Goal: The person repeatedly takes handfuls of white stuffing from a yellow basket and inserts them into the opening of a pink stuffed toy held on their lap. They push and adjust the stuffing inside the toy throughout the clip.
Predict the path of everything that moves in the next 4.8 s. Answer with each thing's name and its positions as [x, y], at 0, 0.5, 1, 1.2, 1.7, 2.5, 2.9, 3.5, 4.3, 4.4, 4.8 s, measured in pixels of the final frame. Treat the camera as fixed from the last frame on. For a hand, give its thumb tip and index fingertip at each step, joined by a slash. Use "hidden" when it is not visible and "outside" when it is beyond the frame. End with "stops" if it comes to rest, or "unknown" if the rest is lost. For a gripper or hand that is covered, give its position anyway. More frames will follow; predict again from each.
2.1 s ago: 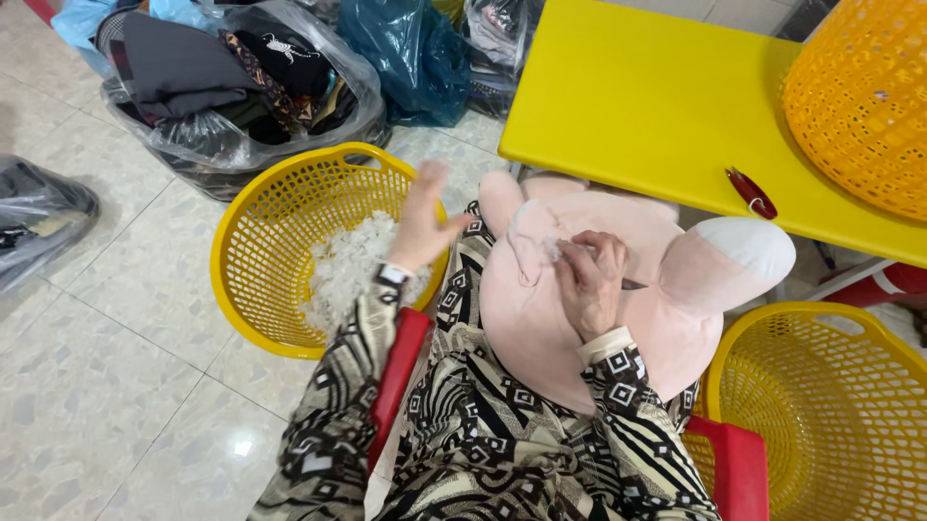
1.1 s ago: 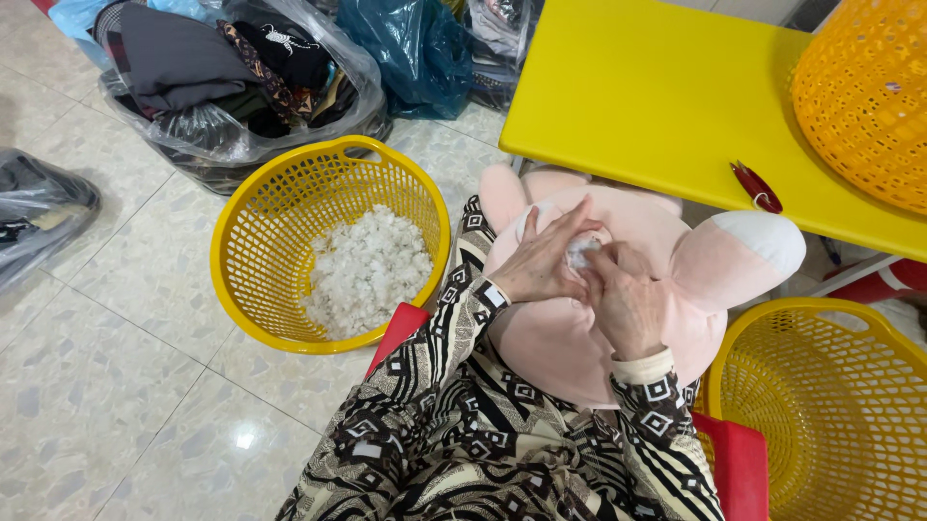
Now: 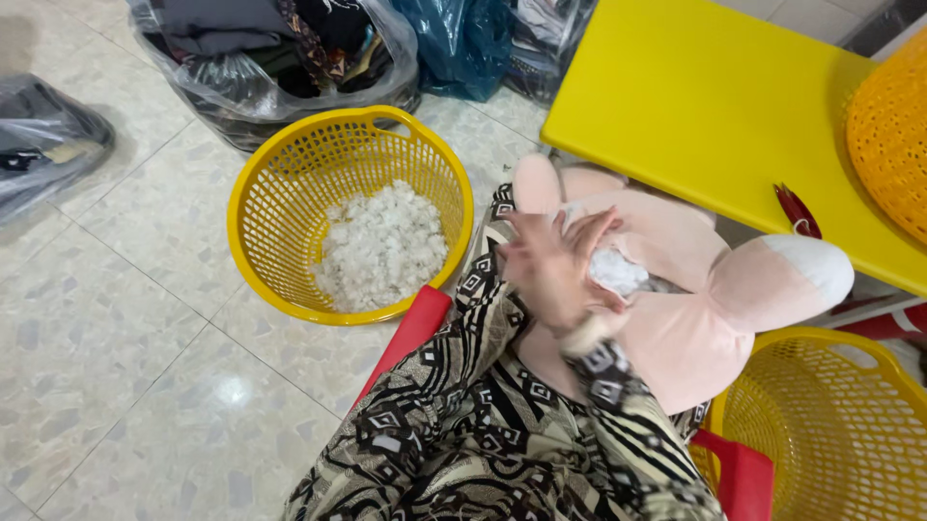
pink stuffed toy: [645, 292] [657, 307] [650, 303] [652, 304] [666, 305] [653, 302] stops
tuft of white stuffing: [648, 268] [628, 284] [629, 282] [651, 286] [641, 286] [626, 287] [659, 284] [632, 281] [605, 279] [612, 282] [631, 278]
left hand: [623, 309]/[610, 213] [634, 314]/[625, 235] [633, 293]/[650, 219] [626, 289]/[636, 214] [639, 320]/[615, 220] [631, 301]/[636, 276] [625, 293]/[629, 266] [611, 305]/[594, 211] [617, 327]/[612, 227] [620, 318]/[627, 247] [621, 291]/[626, 270]
right hand: [512, 255]/[507, 223] [626, 287]/[645, 268] [654, 283]/[652, 276] [691, 286]/[690, 280] [436, 272]/[429, 212] [645, 289]/[643, 282] [677, 292]/[687, 290] [621, 252]/[626, 232] [612, 278]/[611, 265] [619, 281]/[619, 269] [647, 276]/[649, 272]

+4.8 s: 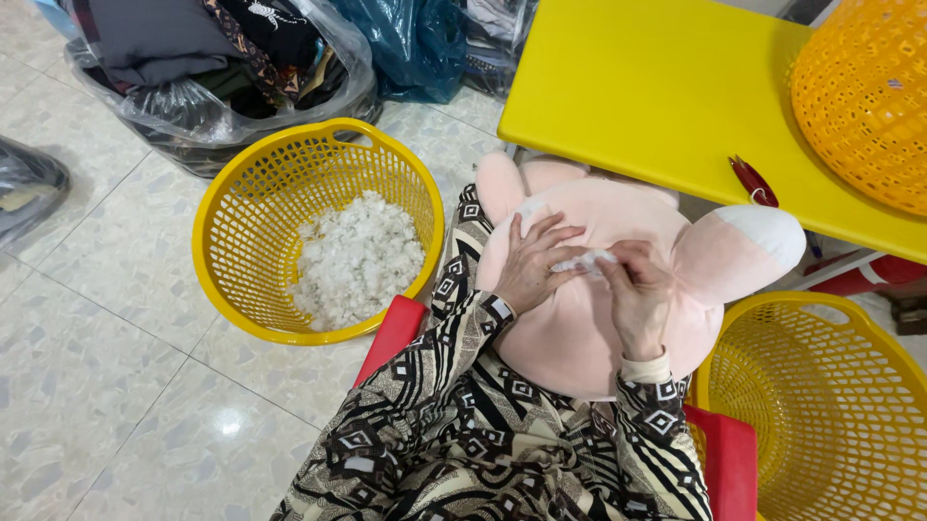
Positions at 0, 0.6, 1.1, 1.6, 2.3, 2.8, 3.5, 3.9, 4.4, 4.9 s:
left hand: [583, 274]/[586, 254] [587, 299]/[564, 212] [589, 301]/[582, 211] [600, 294]/[594, 189] [600, 275]/[586, 193] [601, 286]/[577, 199] [594, 306]/[586, 216] [591, 278]/[592, 214] [596, 281]/[584, 213] [573, 276]/[566, 215]
right hand: [603, 258]/[605, 253] [397, 274]/[388, 230] [590, 269]/[606, 245] [596, 258]/[601, 238] [630, 254]/[627, 250] [406, 266]/[394, 214] [599, 268]/[603, 244] [614, 266]/[613, 260] [394, 255]/[378, 228] [563, 251]/[588, 206]

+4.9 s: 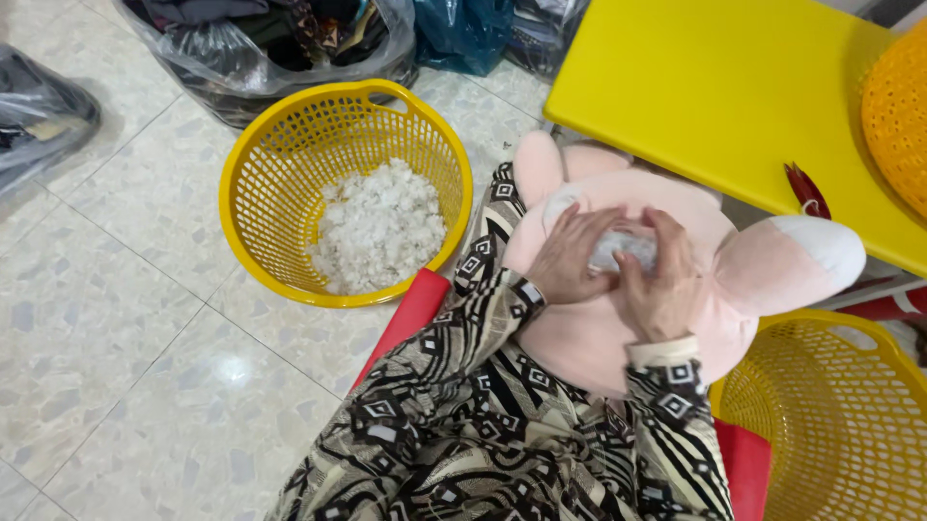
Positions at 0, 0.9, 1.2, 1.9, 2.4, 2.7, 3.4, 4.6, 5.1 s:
pink stuffed toy: [645, 281] [657, 287] [652, 285] [661, 287] [665, 289] [664, 288] [662, 289] [650, 283] [654, 284]
tuft of white stuffing: hidden [608, 248] [614, 244] [618, 255] [620, 261] [626, 262] hidden [615, 248] hidden
left hand: [614, 278]/[613, 213] [595, 232]/[604, 223] [600, 212]/[603, 211] [527, 204]/[528, 183] [619, 261]/[620, 252] [628, 260]/[628, 254] [442, 234]/[434, 202] [588, 219]/[590, 218] [434, 224]/[419, 179]
right hand: [609, 252]/[644, 207] [581, 263]/[636, 216] [595, 261]/[606, 249] [597, 271]/[677, 227] [598, 268]/[626, 241] [603, 264]/[610, 250] [597, 268]/[661, 229] [598, 260]/[668, 220] [599, 261]/[675, 223]

